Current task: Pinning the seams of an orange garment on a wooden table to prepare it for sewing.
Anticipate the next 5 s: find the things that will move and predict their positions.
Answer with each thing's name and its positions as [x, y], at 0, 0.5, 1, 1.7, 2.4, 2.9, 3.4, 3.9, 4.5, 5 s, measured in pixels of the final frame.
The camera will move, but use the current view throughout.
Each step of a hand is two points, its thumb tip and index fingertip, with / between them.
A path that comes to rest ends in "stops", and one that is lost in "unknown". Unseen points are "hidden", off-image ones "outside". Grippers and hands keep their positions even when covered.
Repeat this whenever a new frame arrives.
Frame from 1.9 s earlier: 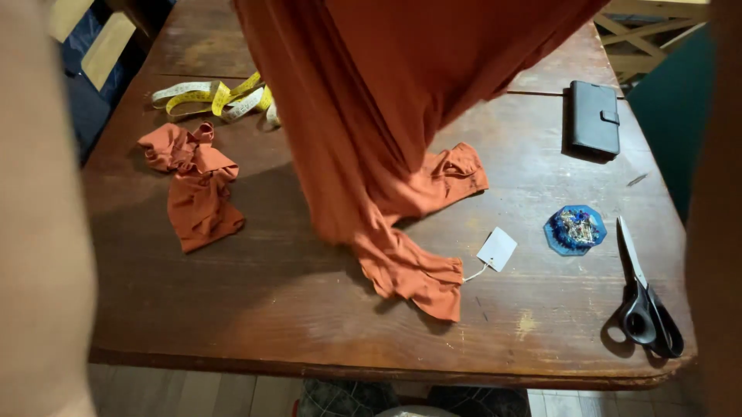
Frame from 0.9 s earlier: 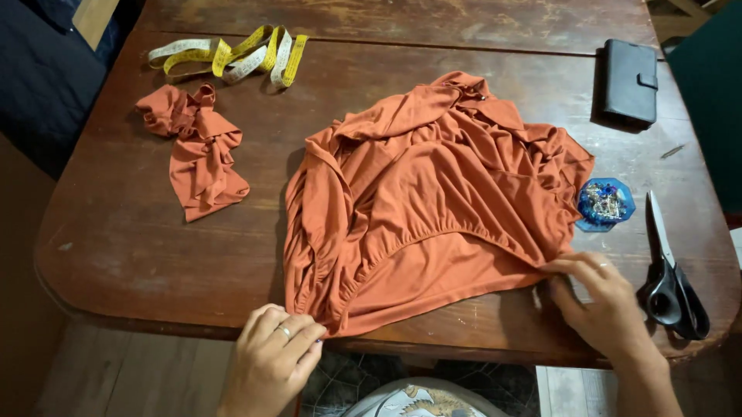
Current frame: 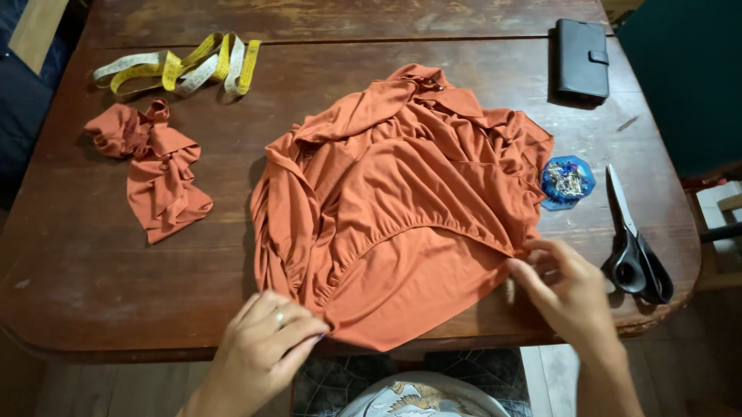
large orange garment: [397, 206] [415, 183] [424, 174] [418, 181] [421, 174] [417, 175] [416, 169] [415, 176] stops
left hand: [321, 329]/[322, 329] [475, 313]/[480, 312] [457, 269]/[459, 269] [441, 286]/[443, 284] [495, 234]/[494, 224] [493, 225]/[503, 217] [484, 210]/[489, 210] [463, 194]/[471, 193] [458, 185]/[462, 185] [437, 186]/[444, 175]
right hand: [513, 267]/[522, 250] [502, 255]/[510, 238] [513, 254]/[517, 239] [493, 247]/[495, 237] [501, 230]/[496, 220] [501, 230]/[500, 219] [467, 313]/[473, 287] [468, 307]/[488, 290] [483, 293]/[496, 288] [493, 297]/[503, 288]

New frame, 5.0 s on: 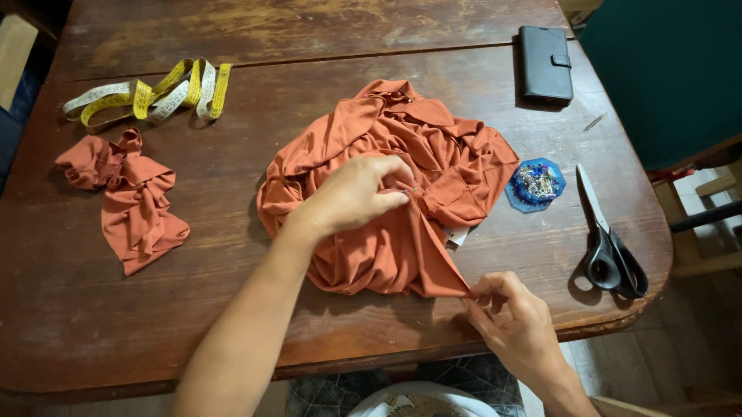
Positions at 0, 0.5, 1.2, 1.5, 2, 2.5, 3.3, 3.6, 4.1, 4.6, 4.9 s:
left hand: [404, 200]/[411, 189] [309, 270]/[331, 253] [421, 300]/[424, 295] [424, 301]/[429, 296] [430, 297]/[432, 293] [432, 298]/[432, 295] [427, 268]/[427, 264] [440, 283]/[441, 281] [426, 273]/[424, 272] [422, 271]/[420, 267] [420, 271]/[418, 266]
right hand: [470, 305]/[478, 295] [456, 301]/[461, 287] [440, 301]/[453, 286] [442, 301]/[464, 289] [448, 302]/[467, 296] [493, 275]/[499, 262] [536, 184]/[542, 192] [532, 183]/[544, 191] [531, 184]/[544, 193] [548, 172]/[548, 179] [556, 170]/[550, 156]

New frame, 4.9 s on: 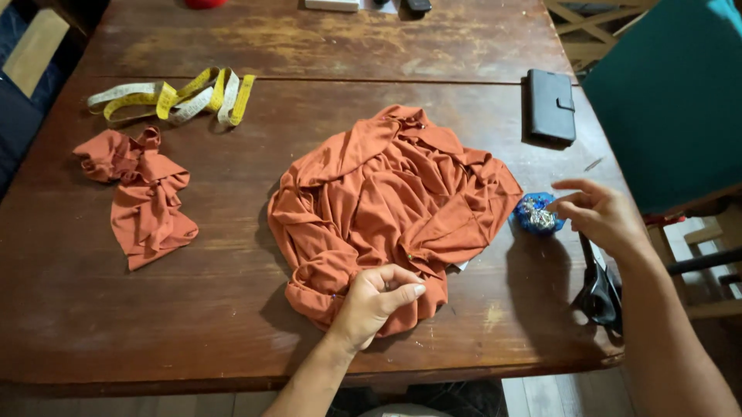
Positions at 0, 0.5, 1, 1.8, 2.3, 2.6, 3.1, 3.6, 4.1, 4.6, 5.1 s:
sewing pin: [547, 208] [472, 249] [423, 279] [420, 281] [416, 283] [413, 282] [416, 283] [421, 272] hidden hidden hidden
left hand: [422, 290]/[421, 284] [421, 289]/[420, 284] [424, 294]/[425, 285] [427, 296]/[427, 286] [422, 284]/[420, 276] [427, 287]/[424, 279] [426, 286]/[422, 278] [432, 303]/[429, 289] [427, 300]/[430, 291] stops
right hand: [557, 205]/[552, 191] [488, 251]/[478, 247] [426, 273]/[422, 271] [427, 275]/[420, 276] [426, 287]/[422, 288] [422, 285]/[420, 283] [420, 287]/[421, 281] [422, 269]/[422, 269] [416, 270]/[415, 271] [416, 276]/[415, 275] [417, 281]/[419, 276]

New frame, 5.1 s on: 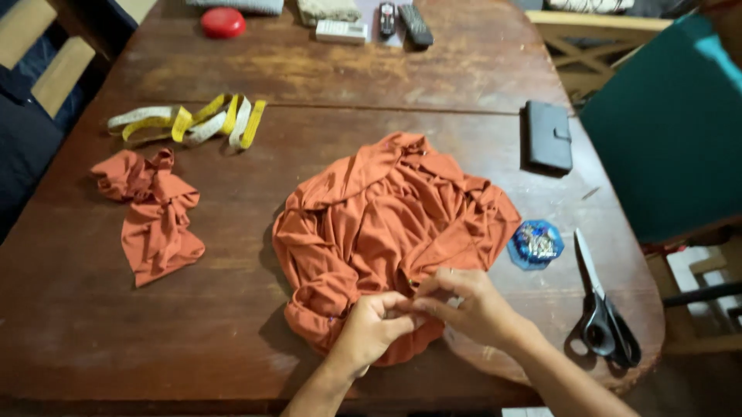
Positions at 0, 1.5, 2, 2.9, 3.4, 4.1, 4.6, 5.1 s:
left hand: [425, 321]/[424, 313] [426, 335]/[429, 322] [429, 336]/[428, 319] [430, 342]/[433, 334] [427, 373]/[420, 369] [410, 376]/[399, 381] [395, 411]/[370, 406] [389, 319]/[389, 297]
right hand: [417, 305]/[419, 300] [417, 329]/[412, 310] [418, 321]/[416, 307] [425, 350]/[417, 317] [438, 365]/[441, 360] [437, 382]/[447, 380] [438, 383]/[440, 374] [437, 385]/[438, 381]

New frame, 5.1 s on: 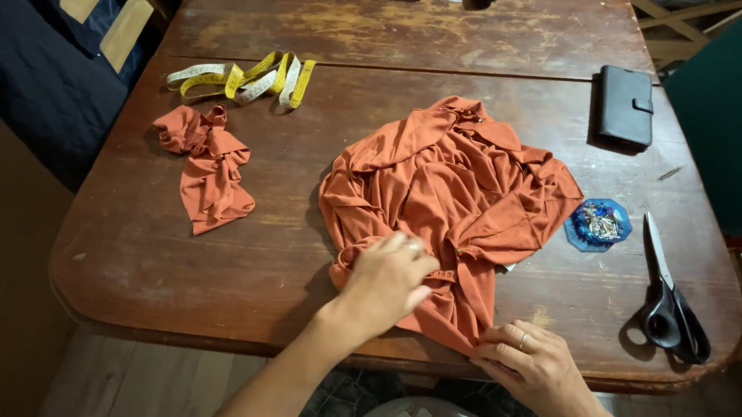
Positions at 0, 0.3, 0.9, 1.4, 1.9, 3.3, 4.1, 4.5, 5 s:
large orange garment: [441, 218] [441, 217] [443, 217] [443, 220] [438, 217] [438, 211] [440, 210] [445, 204] [442, 203]
left hand: [430, 288]/[432, 265] [427, 235]/[422, 244] [305, 175]/[315, 192] [336, 183]/[327, 179] [300, 119]/[298, 127] [327, 138]/[329, 129] [359, 130]/[361, 127] [419, 194]/[423, 205] [427, 229]/[427, 218]
right hand: [475, 357]/[476, 353] [478, 358]/[482, 353] [520, 368]/[516, 353] [503, 365]/[505, 356] [565, 349]/[575, 346] [541, 327]/[541, 322] [531, 336]/[522, 329] [467, 296]/[464, 289] [450, 260]/[452, 260]

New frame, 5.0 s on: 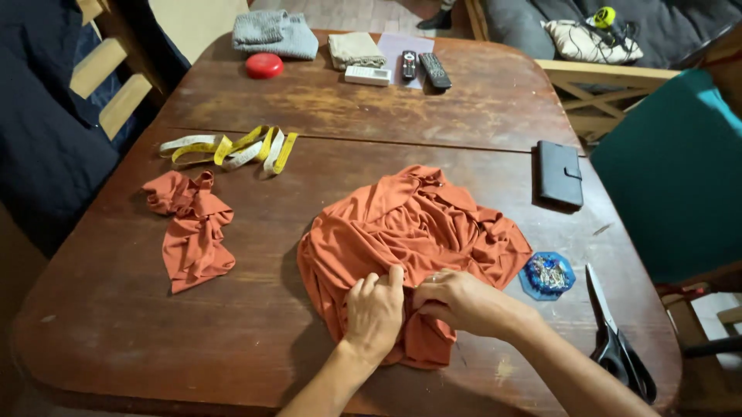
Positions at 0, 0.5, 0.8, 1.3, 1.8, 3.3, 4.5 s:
left hand: [397, 281]/[397, 271] [330, 300]/[332, 302] [349, 293]/[349, 297] [390, 267]/[387, 270] [402, 296]/[403, 299] [396, 306]/[392, 307] [405, 343]/[401, 336]
right hand: [418, 310]/[420, 310] [466, 328]/[461, 320] [452, 338]/[451, 337] [428, 333]/[425, 324] [412, 325]/[414, 291] [409, 345]/[407, 318] [447, 334]/[437, 319]

